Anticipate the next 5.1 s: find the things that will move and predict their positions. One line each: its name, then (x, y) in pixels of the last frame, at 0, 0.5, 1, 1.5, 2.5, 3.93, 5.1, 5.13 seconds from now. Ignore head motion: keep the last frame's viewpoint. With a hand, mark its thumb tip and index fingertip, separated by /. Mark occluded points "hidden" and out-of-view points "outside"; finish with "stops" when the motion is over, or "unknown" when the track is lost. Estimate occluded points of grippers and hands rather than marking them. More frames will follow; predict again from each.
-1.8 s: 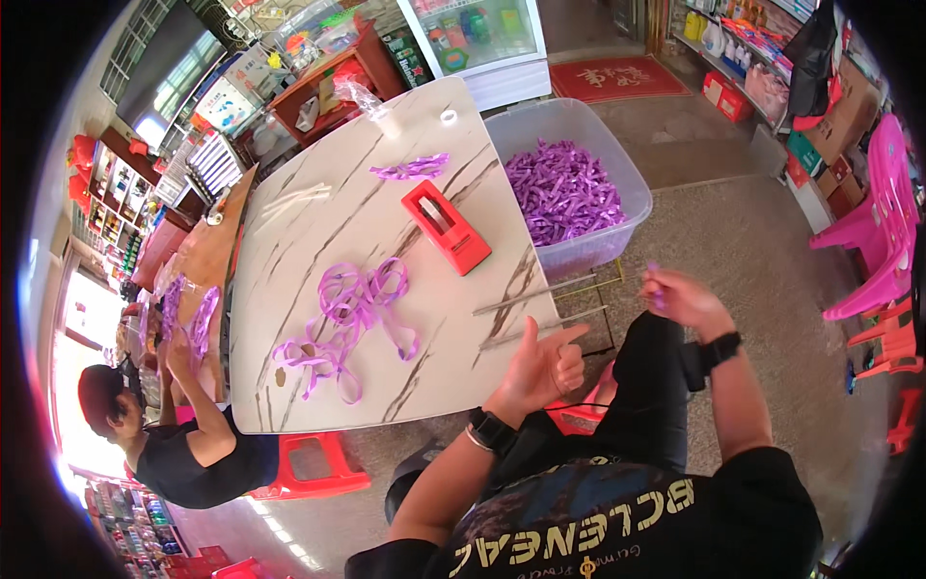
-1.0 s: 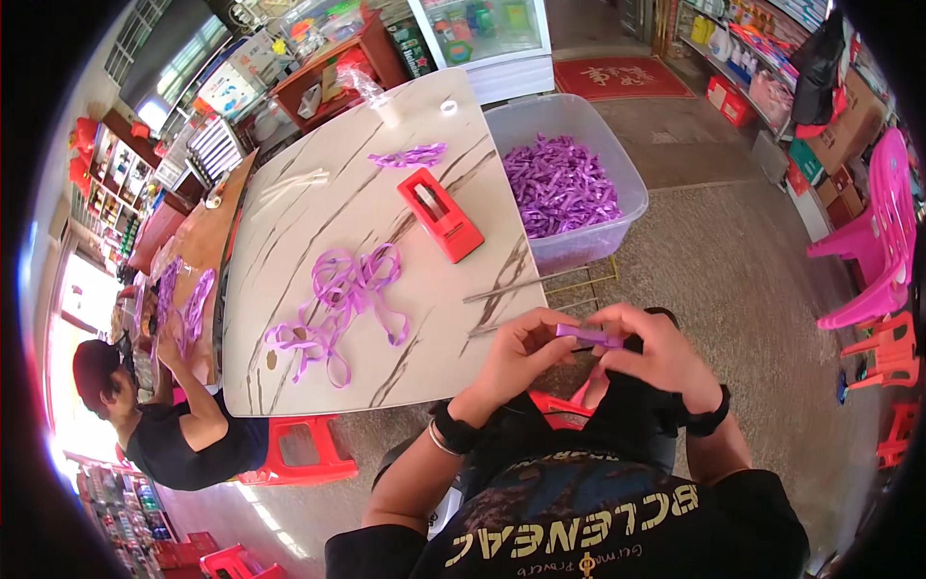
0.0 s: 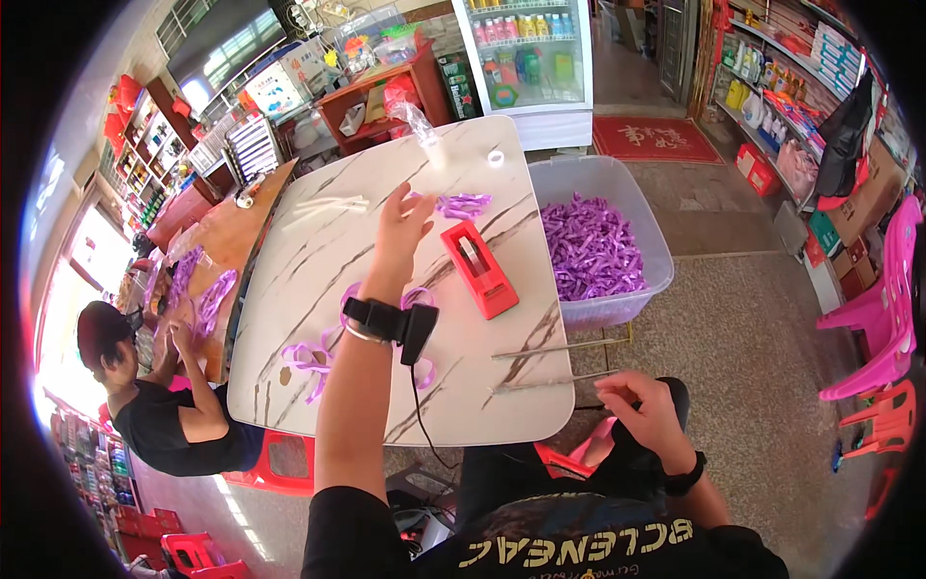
folded purple ribbon bundle: (514, 298) (450, 220) stops
purple ribbon loop: (369, 308) (369, 308) (367, 305) (382, 311) (552, 398) (661, 343) (625, 388) (622, 391)
left hand: (424, 201)/(421, 191) (394, 346)/(401, 344) (413, 330)/(414, 321) (383, 292)/(387, 292) (531, 375)/(545, 380) (642, 350)/(649, 355) (540, 366)/(530, 393) (548, 370)/(537, 397)
right hand: (607, 399)/(605, 388) (549, 426)/(546, 417) (525, 430)/(528, 419) (524, 431)/(528, 419) (596, 406)/(588, 404) (639, 380)/(629, 360) (688, 411)/(691, 393) (684, 416)/(686, 395)

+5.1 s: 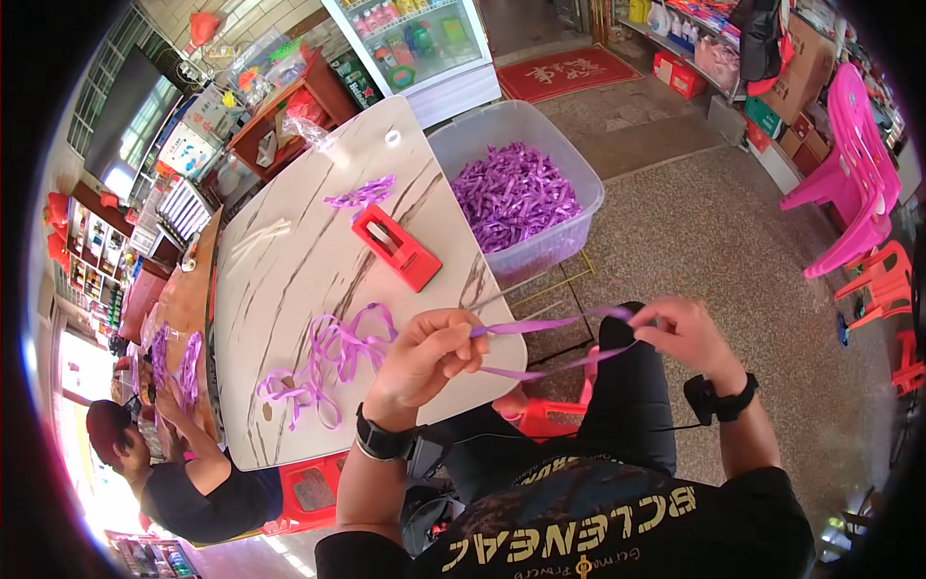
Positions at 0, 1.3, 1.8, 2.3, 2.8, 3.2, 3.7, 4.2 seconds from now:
purple ribbon loop: (554, 324) (569, 374) (553, 273) (539, 297) (537, 304) (554, 339) (573, 373) (573, 376)
left hand: (463, 326)/(463, 356) (548, 368)/(552, 367) (515, 272)/(517, 269) (526, 279)/(522, 276) (531, 281)/(519, 280) (526, 276)/(514, 275) stops
right hand: (646, 331)/(641, 309) (579, 361)/(585, 380) (563, 285)/(557, 292) (544, 298)/(537, 304) (545, 312)/(537, 318) (583, 403)/(579, 404) (612, 472)/(610, 467) (614, 476)/(607, 471)

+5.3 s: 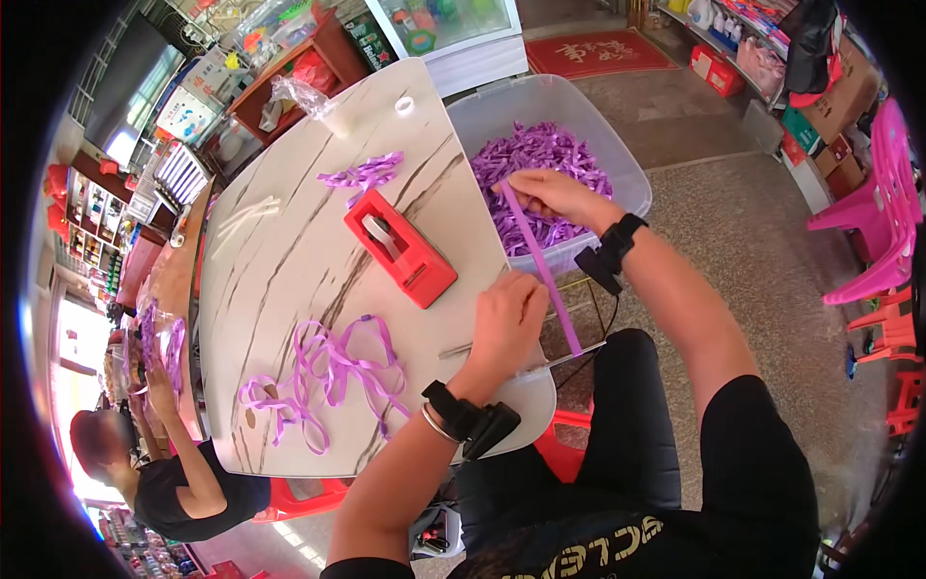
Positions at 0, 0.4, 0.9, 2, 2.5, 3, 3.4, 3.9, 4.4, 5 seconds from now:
purple ribbon loop: (543, 269) (559, 298) (575, 347) (560, 302) (567, 326) (569, 324) (570, 327) (570, 330) (576, 345) hidden
left hand: (543, 295)/(538, 296) (557, 308)/(550, 305) (557, 304)/(547, 300) (533, 287)/(529, 296) (556, 306)/(549, 301) (558, 300)/(544, 298) (554, 350)/(566, 350) (549, 369)/(577, 360) (556, 385)/(581, 367) (553, 386)/(565, 374)
right hand: (513, 178)/(498, 190) (548, 243)/(548, 257) (597, 386)/(586, 396) (550, 248)/(535, 259) (574, 340)/(572, 351) (578, 349)/(578, 353) (578, 350)/(574, 356) (596, 329)/(592, 351) (408, 249)/(418, 248) (428, 277)/(434, 278)

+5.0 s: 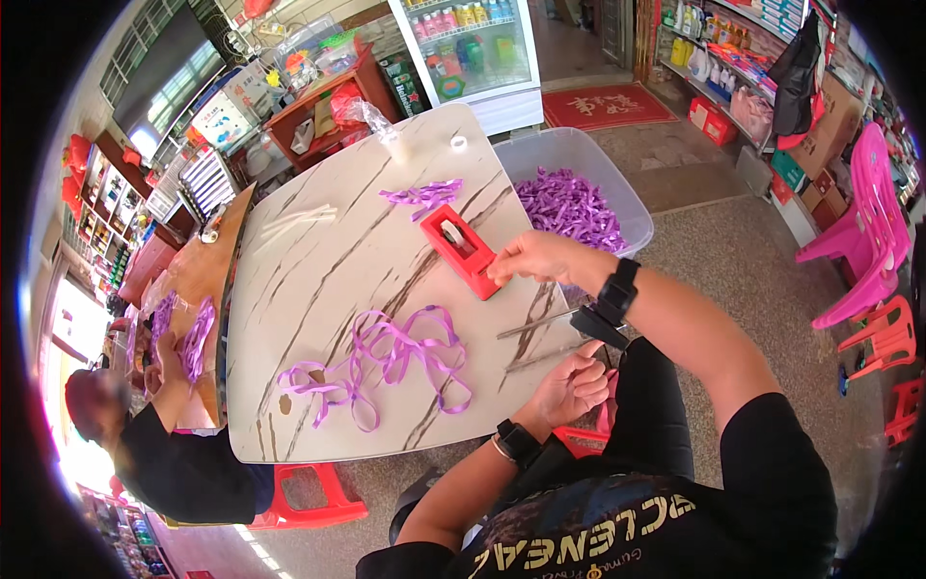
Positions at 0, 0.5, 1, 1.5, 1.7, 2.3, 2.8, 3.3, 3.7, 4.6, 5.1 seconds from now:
left hand: (589, 361)/(600, 348) (593, 361)/(582, 367) (589, 360)/(612, 337) stops
right hand: (492, 273)/(494, 277) (503, 284)/(510, 280) (577, 294)/(583, 299) (603, 322)/(606, 314) (604, 322)/(611, 310) (605, 318)/(597, 326) (584, 325)/(575, 330) (599, 315)/(599, 323) (608, 311)/(598, 325) (578, 326)/(570, 337) (622, 305)/(615, 326)

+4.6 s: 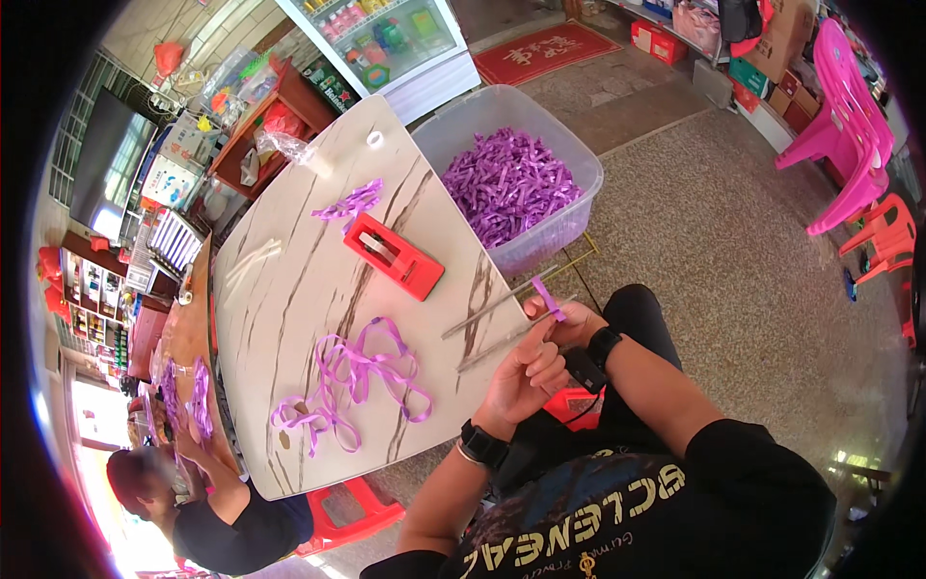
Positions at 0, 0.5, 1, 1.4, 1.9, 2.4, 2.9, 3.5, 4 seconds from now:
purple ribbon loop: (548, 300) (552, 297) (550, 297) (552, 298) (553, 297) (559, 298) (648, 285) (532, 375) (311, 228)
left hand: (537, 350)/(561, 316) (541, 347)/(561, 314) (541, 348)/(561, 314) (541, 348)/(562, 315) (540, 345)/(562, 314) (535, 335)/(569, 320) (540, 330)/(571, 306) (497, 371)/(501, 363) (304, 243)/(306, 232)
right hand: (535, 299)/(529, 312) (571, 271)/(571, 293) (557, 286)/(565, 289) (551, 298)/(542, 298) (544, 286)/(533, 294) (548, 273)/(544, 289) (636, 273)/(617, 262) (518, 361)/(491, 322) (507, 377)/(491, 365)

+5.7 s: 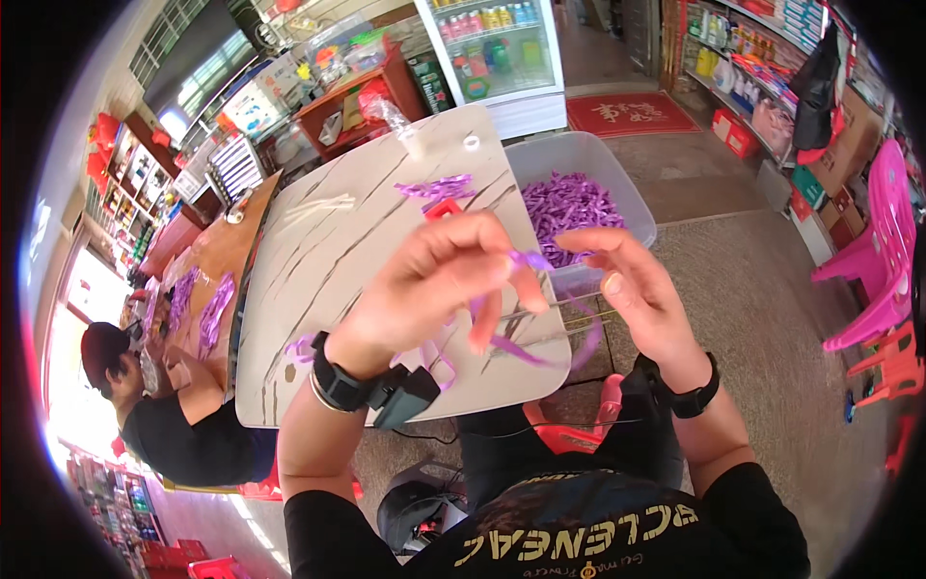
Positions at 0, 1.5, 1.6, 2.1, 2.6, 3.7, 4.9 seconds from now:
purple ribbon loop: (530, 289) (643, 313) (645, 306) (632, 322) (616, 310) (624, 347) (613, 350)
left hand: (496, 255)/(506, 266) (626, 326)/(627, 334) (629, 321)/(634, 325) (629, 294)/(638, 296) (559, 272)/(570, 296) (543, 361)/(540, 371) (581, 312)/(583, 308)
right hand: (603, 275)/(573, 245) (655, 313)/(657, 290) (667, 311)/(672, 286) (626, 357)/(610, 355) (654, 383)/(652, 376) (693, 354)/(699, 333) (644, 337)/(644, 342)

